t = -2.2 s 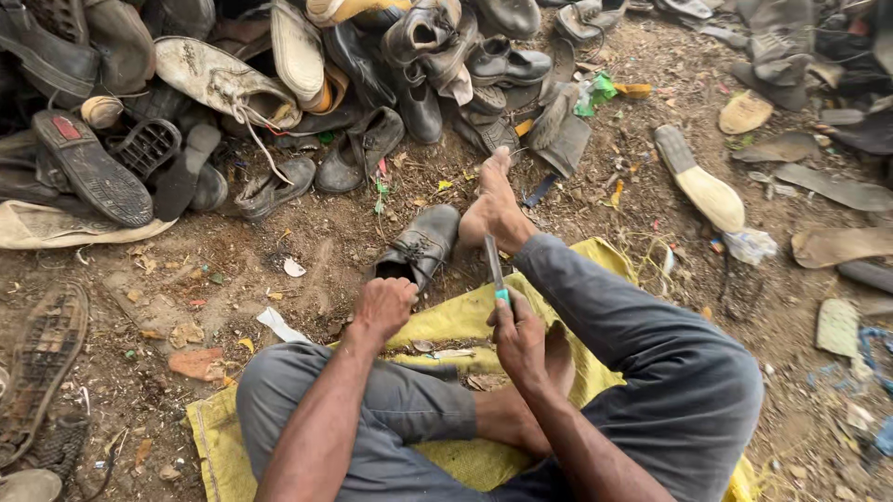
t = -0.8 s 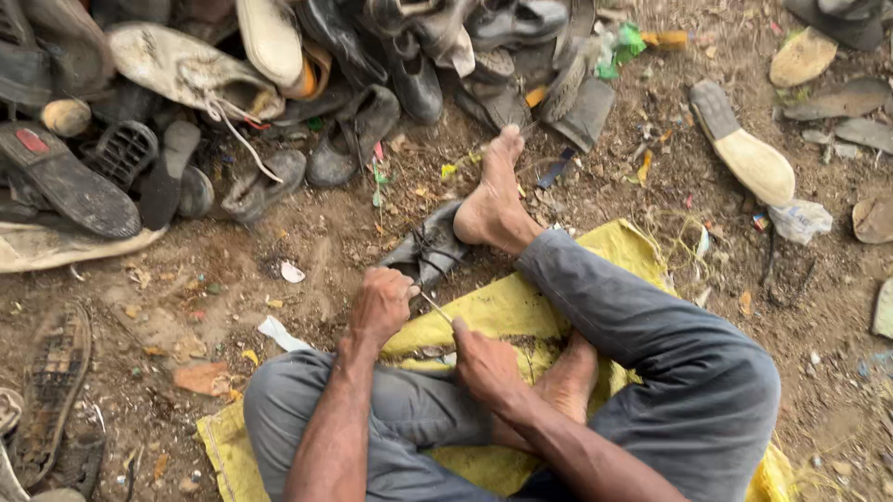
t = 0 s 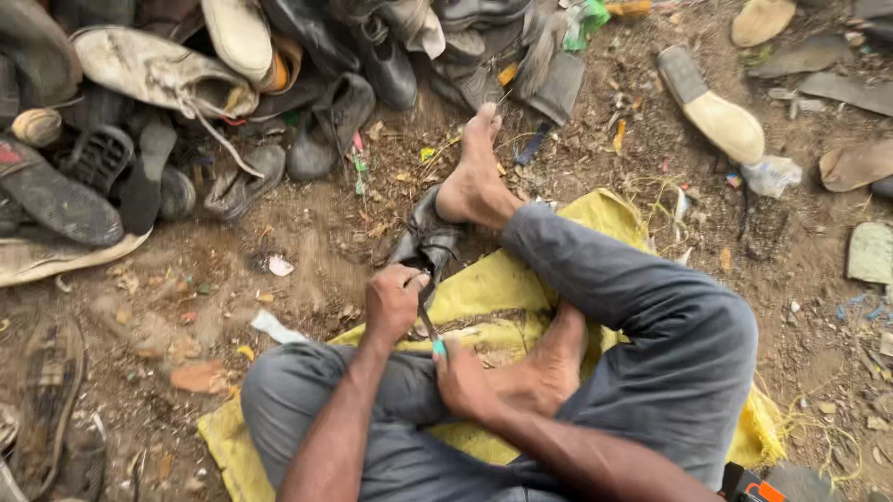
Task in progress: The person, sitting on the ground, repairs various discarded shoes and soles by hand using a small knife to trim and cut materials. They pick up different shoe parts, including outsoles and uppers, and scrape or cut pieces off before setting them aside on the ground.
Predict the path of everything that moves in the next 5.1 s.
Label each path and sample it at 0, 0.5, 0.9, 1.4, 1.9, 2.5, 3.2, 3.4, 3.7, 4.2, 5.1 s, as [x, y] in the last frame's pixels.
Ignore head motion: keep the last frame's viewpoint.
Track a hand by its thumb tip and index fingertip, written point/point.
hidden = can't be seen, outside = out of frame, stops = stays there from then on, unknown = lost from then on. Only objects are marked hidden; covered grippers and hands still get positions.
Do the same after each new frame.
knife with teal handle: [435, 340] [440, 352] [430, 353] [487, 330] [521, 300] [487, 316] [506, 329] [490, 292] [464, 276] [461, 316] [477, 300]
black lace-up shoe with dark sole: [424, 247] [435, 247] [432, 253] [459, 239] [493, 237] [496, 242] [487, 256] [429, 275] [409, 280] [408, 275] [438, 269]
left hand: [423, 271]/[418, 271] [436, 267]/[434, 268] [398, 263]/[407, 261] [458, 312]/[457, 301] [532, 296]/[525, 290] [509, 239]/[511, 232] [495, 292]/[492, 291] [490, 267]/[478, 271] [472, 248]/[466, 253] [451, 235]/[441, 244] [469, 258]/[463, 251]
right hand: [438, 343]/[439, 327] [436, 355]/[439, 357] [424, 367]/[429, 369] [484, 338]/[485, 356] [512, 315]/[515, 316] [479, 320]/[474, 334] [496, 334]/[494, 353] [490, 298]/[493, 309] [462, 278]/[467, 292] [454, 321]/[459, 330] [474, 302]/[481, 327]

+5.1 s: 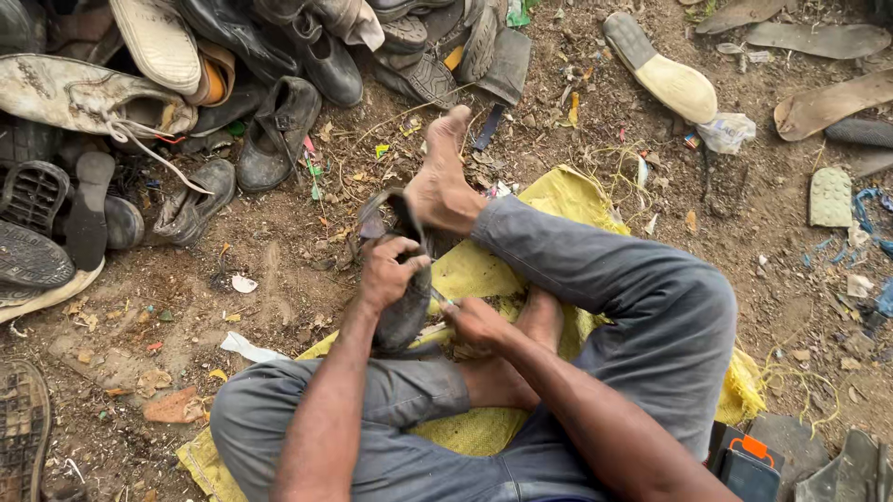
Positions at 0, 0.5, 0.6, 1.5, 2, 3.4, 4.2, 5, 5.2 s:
knife with teal handle: [444, 301] [430, 334] [420, 335] [412, 375] [486, 321] [415, 232] [432, 294] [479, 297] [442, 286]
black lace-up shoe with dark sole: [399, 276] [405, 285] [402, 276] [392, 273] [450, 251] [442, 288] [429, 266] [428, 258] [428, 258]
black leather shoe upper: hidden hidden hidden hidden hidden [377, 286] [357, 300] [358, 294] [347, 297]
left hand: [429, 262]/[423, 254] [414, 244]/[414, 242] [405, 234]/[405, 231] [403, 317]/[373, 269] [466, 264]/[452, 276] [401, 242]/[381, 240] [378, 247]/[375, 259] [379, 259]/[356, 249] [359, 268]/[341, 263]
right hand: [441, 304]/[452, 328] [423, 339]/[437, 364] [419, 361]/[432, 382] [402, 384]/[411, 404] [480, 336]/[482, 353] [424, 239]/[407, 221] [462, 307]/[438, 283] [485, 317]/[485, 292] [447, 300]/[455, 297]

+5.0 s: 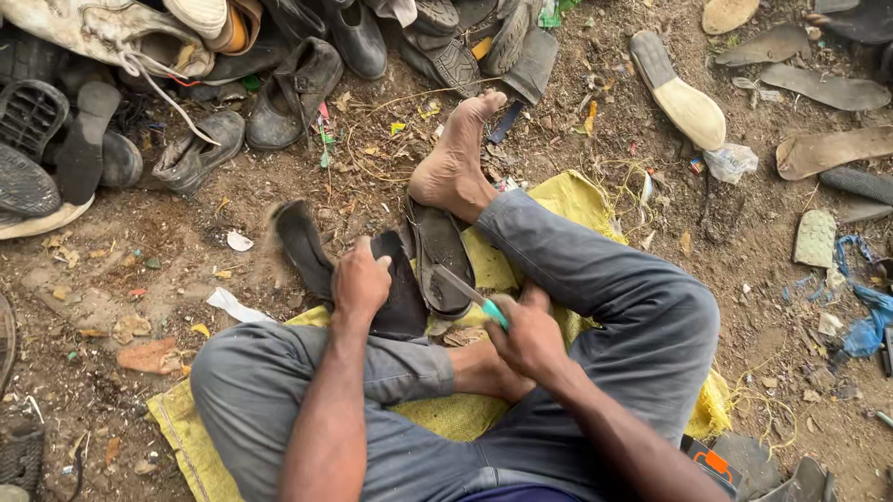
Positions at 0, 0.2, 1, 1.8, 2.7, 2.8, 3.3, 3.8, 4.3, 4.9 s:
knife with teal handle: [484, 303] [449, 288] [416, 297] [494, 243] [446, 259] [450, 256] [467, 261] [465, 253] [442, 271] [446, 285]
black leather shoe upper: [363, 286] [350, 287] [326, 281] hidden hidden hidden hidden hidden hidden hidden
black sole with grid heel: [28, 119] [28, 119] [28, 119] [28, 119] [28, 119] [28, 119] outside hidden hidden hidden
dusty black shoe with tan lining: [120, 160] [120, 160] [120, 160] [120, 160] [120, 160] [120, 160] [176, 159] [190, 275] stops
brown sole with deep tread: hidden hidden hidden outside outside outside outside outside outside [188, 113]
left hand: [389, 253]/[366, 240] [367, 259]/[348, 252] [335, 268]/[309, 258] [423, 294]/[385, 302] [87, 193]/[50, 186] [69, 136]/[11, 120] [177, 162]/[137, 119] [80, 329]/[7, 295] outside [145, 156]/[118, 129]
right hand: [489, 323]/[491, 298] [452, 302]/[460, 300] [424, 318]/[413, 297] [486, 258]/[477, 250] [447, 274]/[449, 263] [448, 270]/[451, 259] [455, 253]/[461, 244] [457, 247]/[463, 235] [426, 238]/[433, 226] [426, 253]/[433, 240]

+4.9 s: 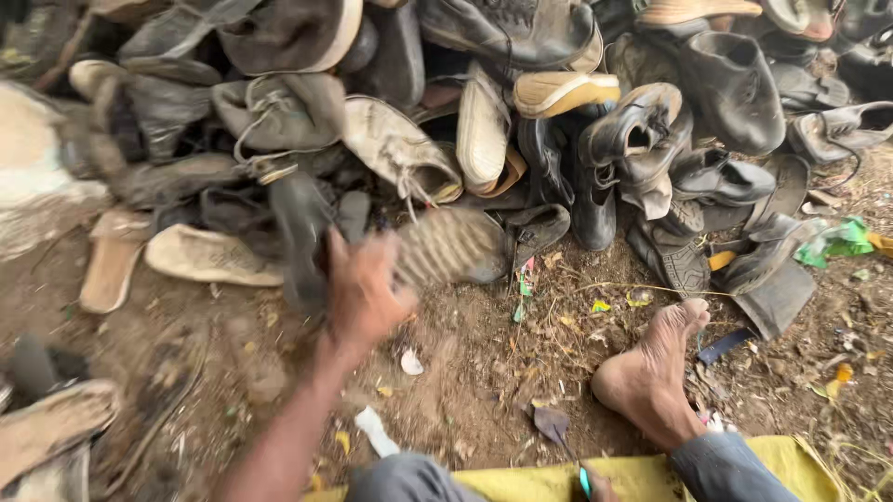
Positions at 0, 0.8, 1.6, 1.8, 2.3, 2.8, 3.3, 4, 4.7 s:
knife with teal handle: [583, 475] [574, 455] [618, 456] [585, 458] [568, 460] [557, 454] [535, 446] outside outside
black strap shoe: [300, 234] [303, 293] [539, 396] [543, 394] [549, 399] [560, 398] [561, 401] [568, 405] [562, 443]
left hand: [401, 274]/[396, 249] [338, 311]/[270, 302] [524, 409]/[544, 374] [539, 407]/[550, 373] [546, 418]/[550, 387] [547, 416]/[539, 383] [552, 417]/[539, 386] [579, 438]/[552, 403] outside
right hand: [573, 428]/[583, 416] [574, 467]/[581, 451] [615, 470]/[623, 448] [591, 481]/[594, 469] outside/[579, 469] [559, 467]/[559, 458] [533, 451]/[532, 454] outside outside

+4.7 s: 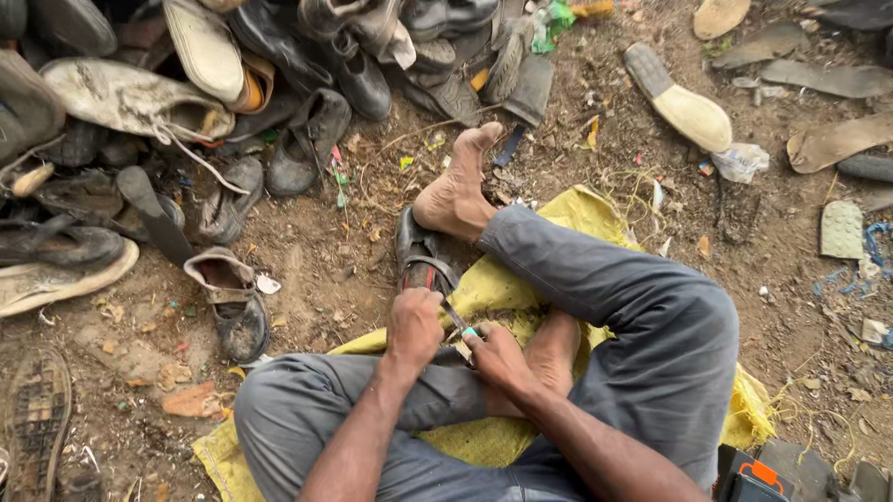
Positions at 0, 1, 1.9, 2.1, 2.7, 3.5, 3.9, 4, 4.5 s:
knife with teal handle: [463, 328] [489, 290] [494, 294] [494, 292] [496, 303] [473, 306] [471, 321] [466, 306] [473, 323]
black strap shoe: [423, 265] [431, 247] [440, 253] [445, 257] [456, 246] [452, 249] [449, 245] [449, 242] [459, 246]
red-edged black insole: [423, 278] [437, 260] [427, 274] [390, 261] [174, 225] stops
left hand: [433, 306]/[439, 301] [433, 269]/[428, 268] [429, 300]/[428, 296] [361, 285]/[365, 280] [469, 263]/[452, 274] [472, 272]/[463, 286] [459, 257]/[460, 265] [457, 252]/[461, 254] [474, 290]/[475, 281]
right hand: [468, 336]/[469, 344] [489, 298]/[491, 313] [494, 303]/[496, 315] [495, 302]/[493, 310] [500, 309]/[495, 318] [470, 313]/[473, 315] [471, 328]/[472, 330] [465, 319]/[467, 325] [469, 320]/[476, 326]

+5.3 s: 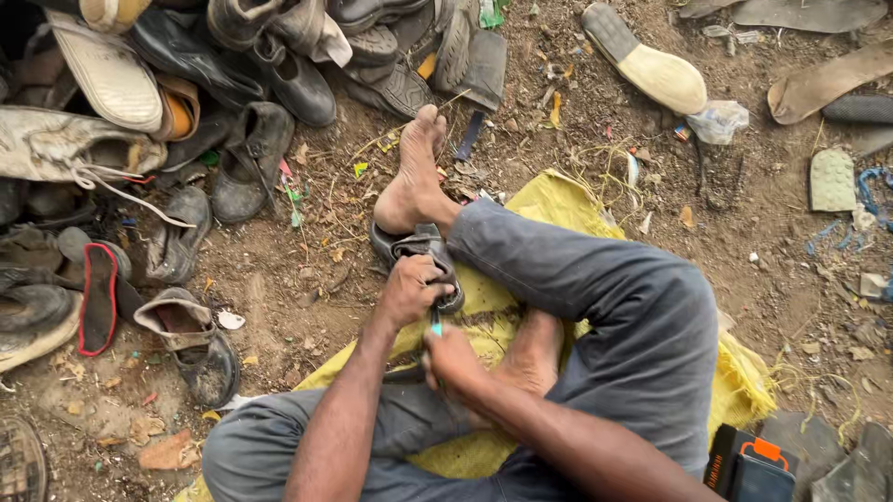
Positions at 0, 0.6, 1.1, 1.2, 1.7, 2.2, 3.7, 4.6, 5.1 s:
knife with teal handle: [435, 323] [437, 326] [446, 289] [449, 300] [428, 311] [427, 321] [430, 374] [432, 310] [415, 321]
black strap shoe: [417, 262] [414, 269] [389, 282] [388, 279] [383, 270] [376, 275] [402, 281] [392, 293] [388, 296]
left hand: [451, 292]/[445, 283] [406, 306]/[400, 296] [417, 275]/[411, 280] [415, 278]/[412, 278] [402, 268]/[396, 275] [372, 262]/[378, 270] [406, 298]/[390, 283] [380, 300]/[351, 294] [373, 299]/[358, 307]
right hand: [427, 331]/[425, 342] [427, 326]/[426, 340] [443, 300]/[456, 310] [449, 308]/[462, 327] [427, 331]/[434, 337] [426, 324]/[433, 334] [428, 381]/[438, 378] [435, 323]/[426, 301] [425, 335]/[410, 314]

